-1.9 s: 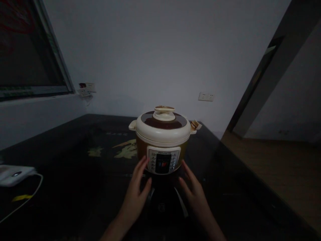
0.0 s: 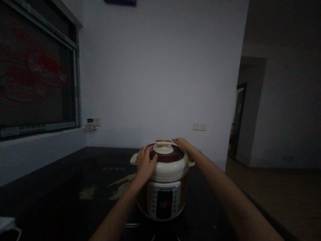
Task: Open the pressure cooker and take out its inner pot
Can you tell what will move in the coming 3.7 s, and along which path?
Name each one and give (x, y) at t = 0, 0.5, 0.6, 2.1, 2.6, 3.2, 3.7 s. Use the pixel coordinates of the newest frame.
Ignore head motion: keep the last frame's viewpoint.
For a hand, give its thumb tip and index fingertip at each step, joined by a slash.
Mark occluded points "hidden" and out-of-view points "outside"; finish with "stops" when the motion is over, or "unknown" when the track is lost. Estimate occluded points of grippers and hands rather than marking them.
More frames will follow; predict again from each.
cream and brown pressure cooker lid: (164, 157) (164, 157) (164, 157) (162, 158) (161, 158) (163, 158) (164, 149)
left hand: (155, 155)/(154, 147) (152, 152)/(153, 147) (151, 150)/(152, 146) (138, 150)/(140, 152) (138, 151)/(140, 152) stops
right hand: (171, 142)/(172, 141) (175, 147)/(177, 146) (177, 148)/(179, 147) (158, 142)/(160, 139) (153, 144)/(157, 142) (155, 143)/(158, 141) (157, 135)/(160, 134)

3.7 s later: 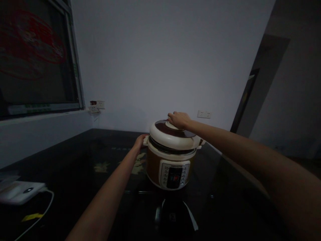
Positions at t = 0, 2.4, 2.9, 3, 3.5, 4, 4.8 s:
cream and brown pressure cooker lid: (175, 133) (238, 191) (233, 189) (233, 188) (229, 187) (232, 187) (232, 185)
left hand: (148, 135)/(149, 136) (251, 237)/(262, 218) (240, 224)/(255, 213) (238, 223)/(254, 214) (234, 221)/(254, 214) (236, 218)/(249, 210) (228, 210)/(238, 204)

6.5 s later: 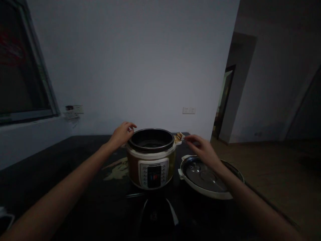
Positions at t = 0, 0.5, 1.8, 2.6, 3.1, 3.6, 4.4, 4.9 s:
copper-colored inner pot with black interior: (151, 140) (152, 140) (150, 139) (143, 120) (93, 130) (76, 205) (82, 208) (83, 206)
left hand: (134, 131)/(137, 129) (135, 137)/(133, 135) (133, 137)/(131, 134) (116, 110)/(117, 106) (32, 105)/(40, 96) (46, 182)/(48, 175) (56, 191)/(60, 185) (63, 186)/(63, 182)
right hand: (188, 142)/(184, 139) (166, 137)/(168, 135) (164, 135)/(167, 132) (167, 109)/(165, 101) (134, 116)/(131, 105) (113, 180)/(120, 157) (116, 184)/(120, 167) (117, 183)/(121, 167)

